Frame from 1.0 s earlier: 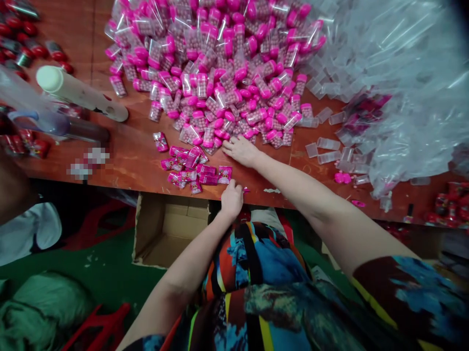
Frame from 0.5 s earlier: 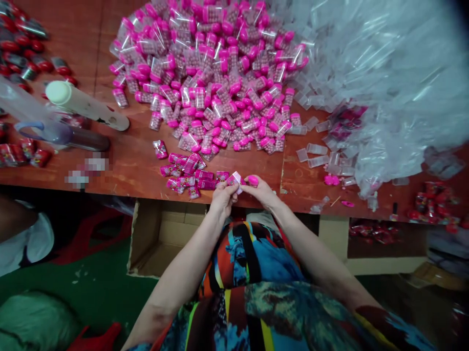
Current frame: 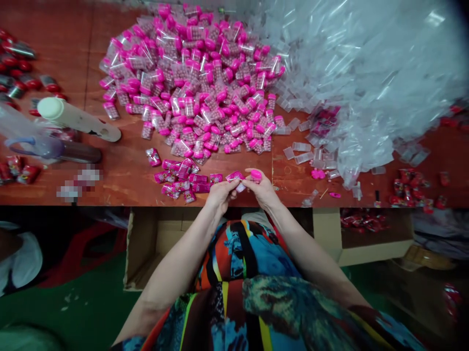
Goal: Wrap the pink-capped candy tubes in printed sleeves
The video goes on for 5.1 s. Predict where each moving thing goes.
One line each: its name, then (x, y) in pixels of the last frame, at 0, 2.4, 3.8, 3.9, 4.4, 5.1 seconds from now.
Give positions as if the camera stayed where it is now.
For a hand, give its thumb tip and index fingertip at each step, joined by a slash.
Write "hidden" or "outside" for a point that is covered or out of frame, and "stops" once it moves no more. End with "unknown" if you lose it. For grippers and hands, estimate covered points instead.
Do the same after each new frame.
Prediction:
pink-capped candy tube: (254, 176) (240, 185) hidden hidden hidden hidden
pink-capped candy tube: hidden hidden (243, 146) (246, 169) (253, 176) (258, 182)
pink printed sleeve: hidden (216, 181) (215, 177) (219, 180) (235, 183) (240, 184)
left hand: (242, 178)/(235, 185) (246, 180)/(242, 192) (223, 188)/(225, 185) (226, 189)/(230, 188) (243, 185)/(246, 187) (241, 181)/(239, 190)
right hand: (239, 180)/(245, 171) (241, 190)/(240, 179) (237, 161)/(235, 161) (240, 171)/(243, 172) (241, 179)/(249, 181) (243, 187)/(252, 183)

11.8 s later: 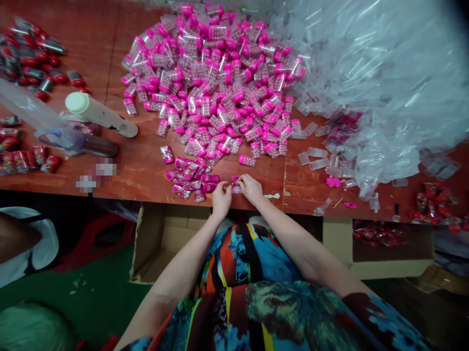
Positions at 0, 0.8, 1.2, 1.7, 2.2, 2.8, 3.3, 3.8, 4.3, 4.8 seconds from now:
pink-capped candy tube: (247, 161) (262, 169) (279, 174) (322, 169) (334, 152) (323, 148) (321, 148) (314, 147) (303, 149) (298, 156)
pink printed sleeve: (234, 182) (246, 177) (254, 174) (290, 175) (293, 152) (303, 147) (307, 151) (302, 151) (294, 153) (291, 158)
right hand: (238, 182)/(236, 185) (254, 172)/(258, 170) (262, 176)/(270, 171) (294, 168)/(298, 161) (321, 154)/(311, 155) (310, 151)/(302, 145) (306, 159)/(295, 141) (307, 153)/(287, 148) (292, 160)/(287, 148) (286, 168)/(286, 148)

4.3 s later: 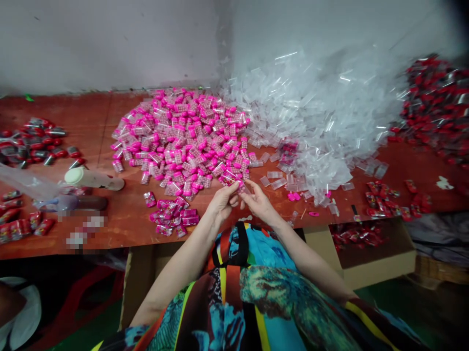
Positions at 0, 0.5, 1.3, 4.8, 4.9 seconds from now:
pink-capped candy tube: (241, 186) (242, 190) (233, 201) hidden hidden
pink printed sleeve: (240, 187) (242, 191) (232, 201) hidden hidden
pink printed sleeve: hidden hidden (215, 213) (239, 192) (241, 193)
left hand: (245, 177)/(237, 190) (245, 182)/(235, 192) (243, 201)/(240, 216) unknown
right hand: (239, 193)/(240, 182) (238, 199)/(241, 181) (234, 204)/(233, 198) (240, 193)/(242, 183) (240, 193)/(243, 185)

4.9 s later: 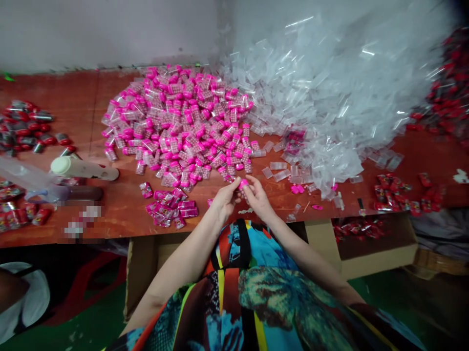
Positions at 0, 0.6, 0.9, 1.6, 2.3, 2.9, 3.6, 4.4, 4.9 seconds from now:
pink-capped candy tube: (244, 183) (244, 186) (240, 189) (190, 203) hidden hidden hidden hidden hidden
pink printed sleeve: (241, 186) (244, 189) (240, 191) (190, 204) hidden hidden hidden hidden hidden
pink-capped candy tube: hidden hidden hidden (224, 175) (226, 177) (236, 185) (245, 188) (252, 203) (238, 198)
pink printed sleeve: hidden hidden hidden (216, 205) (216, 204) (224, 197) (231, 198) (233, 200) (234, 205)
left hand: (243, 175)/(240, 183) (241, 179)/(237, 181) (239, 181)/(235, 185) (191, 202)/(198, 204) (220, 209)/(219, 205) (227, 199)/(224, 199) (224, 186)/(233, 200) (235, 197)/(229, 208) (240, 201)/(231, 205)
right hand: (240, 186)/(243, 177) (243, 195)/(238, 180) (237, 197)/(240, 177) (231, 196)/(232, 194) (228, 181)/(229, 177) (234, 192)/(238, 185) (236, 194)/(241, 185) (245, 203)/(247, 196) (237, 203)/(235, 194)

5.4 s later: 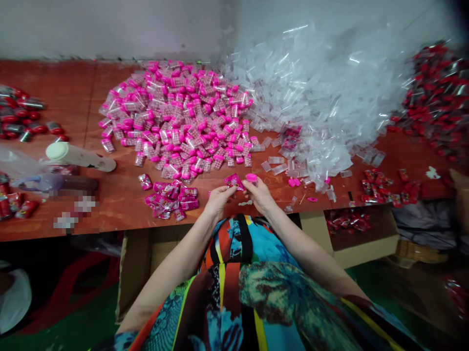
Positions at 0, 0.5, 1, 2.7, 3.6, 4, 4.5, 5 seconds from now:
pink-capped candy tube: (251, 178) (250, 180) (248, 179) (238, 189) (222, 190) hidden hidden hidden
pink printed sleeve: (234, 181) (235, 185) (234, 188) (236, 189) (221, 191) hidden hidden hidden
pink-capped candy tube: hidden hidden hidden hidden hidden hidden (249, 158) (246, 171)
pink printed sleeve: hidden hidden hidden (214, 195) (214, 195) (214, 197) (213, 195) (218, 184)
left hand: (241, 186)/(236, 190) (241, 183)/(234, 193) (231, 181)/(229, 187) unknown
right hand: (240, 182)/(246, 179) (238, 185)/(244, 179) (243, 178)/(247, 179) (240, 195)/(240, 185) (223, 200)/(223, 193) (239, 185)/(236, 185) (246, 160)/(249, 158) (237, 174)/(242, 172)

